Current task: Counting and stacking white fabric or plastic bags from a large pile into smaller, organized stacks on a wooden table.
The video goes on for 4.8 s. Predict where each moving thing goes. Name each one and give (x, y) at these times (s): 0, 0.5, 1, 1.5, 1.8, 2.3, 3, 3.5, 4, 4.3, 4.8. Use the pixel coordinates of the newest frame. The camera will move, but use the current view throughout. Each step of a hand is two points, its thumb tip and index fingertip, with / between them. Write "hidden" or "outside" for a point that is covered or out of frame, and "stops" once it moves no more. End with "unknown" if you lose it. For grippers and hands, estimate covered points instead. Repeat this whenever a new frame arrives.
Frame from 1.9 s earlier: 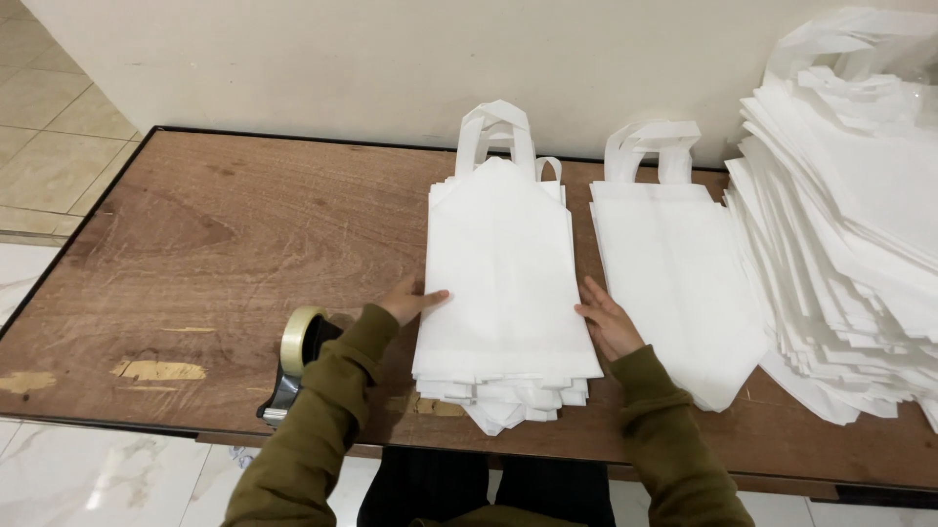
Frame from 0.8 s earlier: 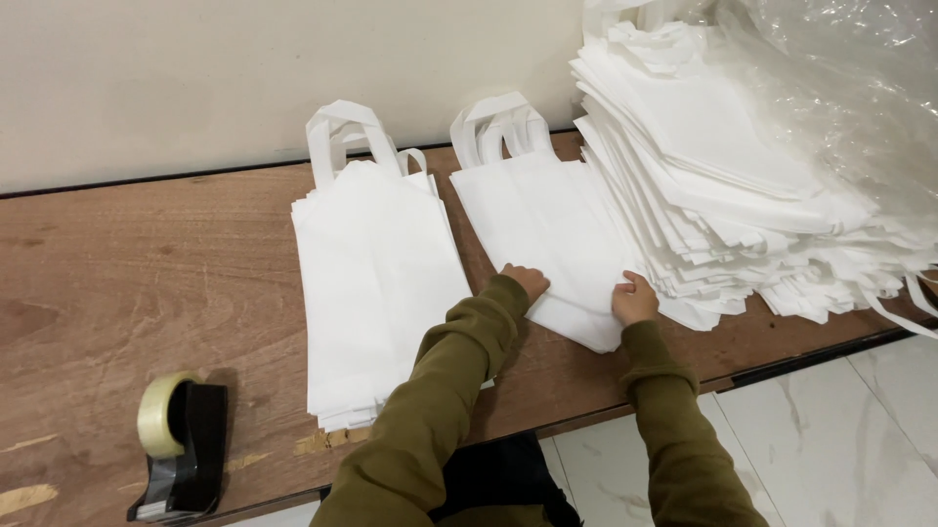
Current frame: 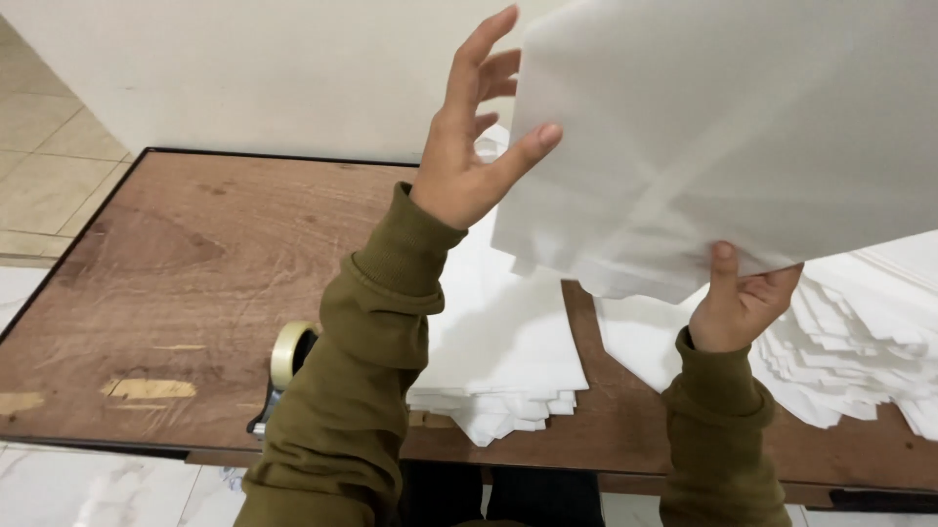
bunch of white fabric bags: (703, 146) (490, 234) (483, 275) (487, 276) (500, 276) (500, 276) (500, 276) (500, 276) hidden hidden hidden
bunch of white fabric bags: (652, 334) (652, 334) (652, 334) (652, 334) (652, 334) (669, 289) (730, 292) (676, 149) (475, 256) (481, 273) (480, 271)
left hand: (557, 132)/(508, 18) (422, 277)/(414, 261) (427, 312)/(406, 283) (433, 324)/(417, 296) (445, 267)/(418, 233) (613, 365)/(624, 356) (698, 260)/(705, 260) (517, 174)/(528, 168) (426, 279)/(412, 275) (435, 287)/(417, 271) (442, 307)/(411, 279)
right hand: (725, 240)/(788, 217) (561, 267)/(592, 245) (554, 303)/(563, 283) (546, 313)/(555, 290) (632, 304)/(638, 291) (707, 361)/(727, 355) (738, 364)/(767, 355) (798, 223)/(845, 198) (559, 276)/(581, 254) (562, 302)/(566, 278) (547, 314)/(554, 285)

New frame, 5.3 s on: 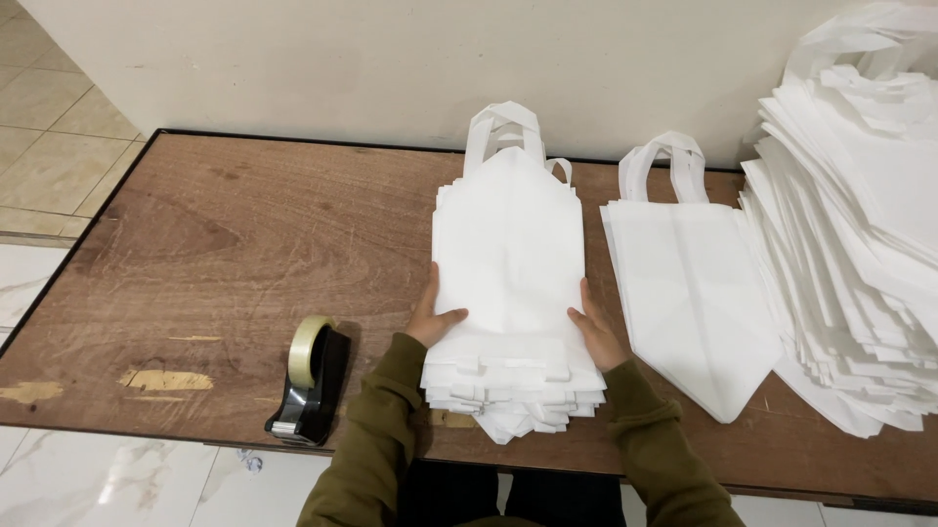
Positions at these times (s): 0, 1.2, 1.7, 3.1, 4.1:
bunch of white fabric bags: (692, 293) (692, 293) (689, 281) (824, 236) (507, 257)
left hand: (466, 309)/(433, 267) (515, 236)/(510, 194) (634, 358)/(643, 353) (730, 216)/(719, 106) (450, 257)/(426, 234)
right hand: (575, 311)/(585, 280) (676, 302)/(677, 279) (733, 360)/(732, 341) (890, 298)/outside (577, 258)/(592, 241)

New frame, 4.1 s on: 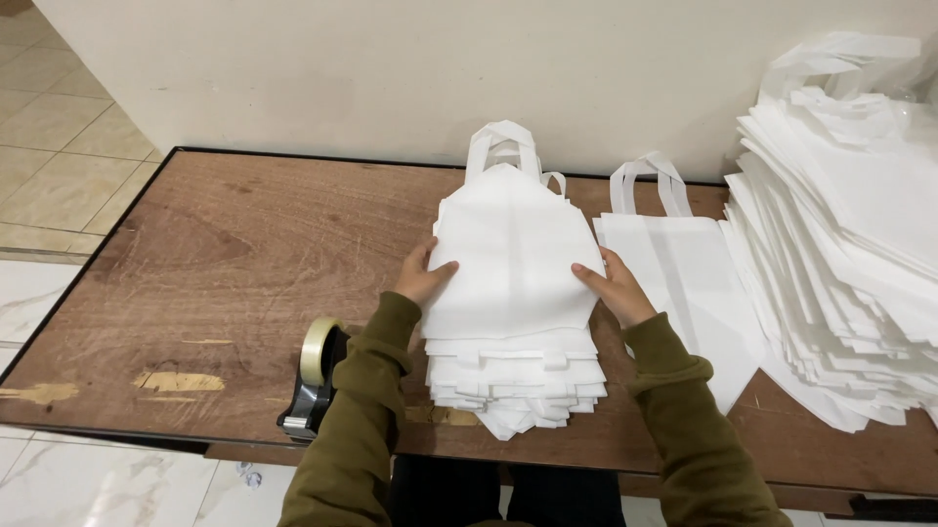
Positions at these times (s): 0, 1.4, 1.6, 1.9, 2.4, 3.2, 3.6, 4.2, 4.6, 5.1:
bunch of white fabric bags: (680, 296) (680, 296) (680, 296) (680, 296) (680, 296) (698, 289) (744, 292) (726, 198) (508, 235) (511, 256)
left hand: (459, 264)/(436, 244) (465, 330)/(447, 282) (466, 331)/(448, 282) (465, 323)/(444, 276) (637, 312)/(652, 299) (660, 383)/(674, 378) (740, 314)/(762, 302) (515, 182)/(505, 165) (449, 249)/(430, 232) (459, 285)/(432, 257)
right hand: (579, 264)/(592, 249) (556, 333)/(562, 296) (557, 334)/(563, 296) (566, 320)/(572, 286) (718, 343)/(725, 323) (739, 395)/(721, 364) (751, 371)/(790, 336) (753, 218)/(814, 183) (570, 250)/(607, 229) (574, 297)/(587, 271)

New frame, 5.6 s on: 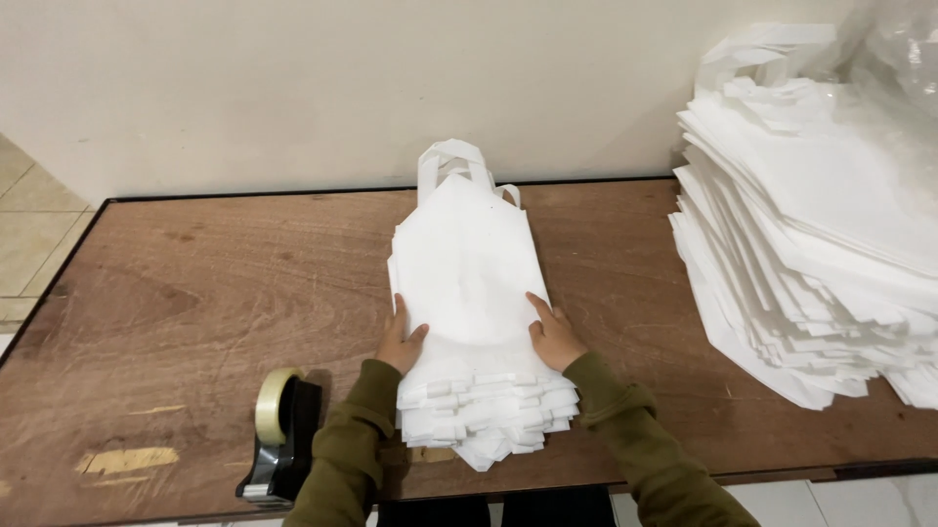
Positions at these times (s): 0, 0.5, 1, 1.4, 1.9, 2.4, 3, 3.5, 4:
bunch of white fabric bags: (469, 285) (508, 295) (508, 295) (508, 295) (508, 295) hidden hidden hidden hidden
bunch of white fabric bags: (806, 168) (806, 168) (879, 176) (906, 164) (655, 168) (469, 292) (452, 300) (464, 291) (471, 294)
left hand: (424, 326)/(397, 300) (454, 222)/(449, 203) (804, 239)/(823, 221) (775, 199)/(789, 193) (495, 124)/(452, 67) (419, 284)/(391, 267) (407, 317)/(383, 302) (419, 317)/(395, 293) (424, 325)/(393, 299)
right hand: (537, 326)/(528, 297) (733, 253)/(731, 235) (911, 254)/(901, 250) (875, 253)/(885, 238) (669, 230)/(671, 214) (532, 283)/(550, 264) (527, 327)/(542, 282) (532, 328)/(547, 281) (532, 322)/(550, 280)

